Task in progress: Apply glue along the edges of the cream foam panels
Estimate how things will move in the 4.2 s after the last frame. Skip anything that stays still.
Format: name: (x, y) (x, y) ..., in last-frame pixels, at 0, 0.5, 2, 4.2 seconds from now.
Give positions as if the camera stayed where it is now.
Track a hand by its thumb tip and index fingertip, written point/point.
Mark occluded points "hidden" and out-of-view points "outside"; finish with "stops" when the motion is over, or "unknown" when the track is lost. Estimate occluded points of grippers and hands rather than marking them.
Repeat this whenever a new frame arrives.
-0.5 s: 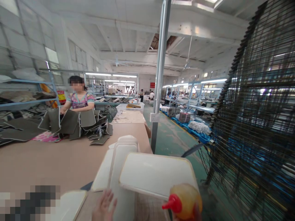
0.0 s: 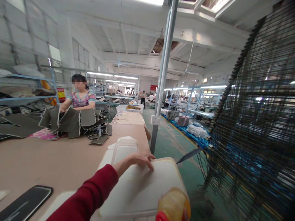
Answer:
amber glue bottle with red nozzle: hidden hidden (211, 193) (206, 207)
cream foam panel: (141, 187) (127, 190) (115, 203) (127, 212)
left hand: (153, 168)/(158, 163) (137, 168)/(143, 168) (130, 178)/(138, 177) (136, 174)/(141, 169)

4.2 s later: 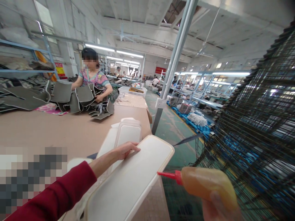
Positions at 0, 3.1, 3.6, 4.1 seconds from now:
amber glue bottle with red nozzle: (206, 184) hidden (183, 155) (182, 162)
cream foam panel: (131, 181) (137, 161) (139, 169) (137, 168)
left hand: (140, 152)/(144, 148) (140, 135)/(138, 134) (144, 140)/(143, 138) (144, 140)/(143, 137)

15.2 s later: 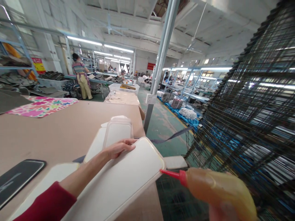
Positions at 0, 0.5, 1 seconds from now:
cream foam panel: (118, 184) (122, 176) (120, 178)
left hand: (136, 148)/(143, 143) (134, 144)/(140, 138) (132, 142)/(136, 139)

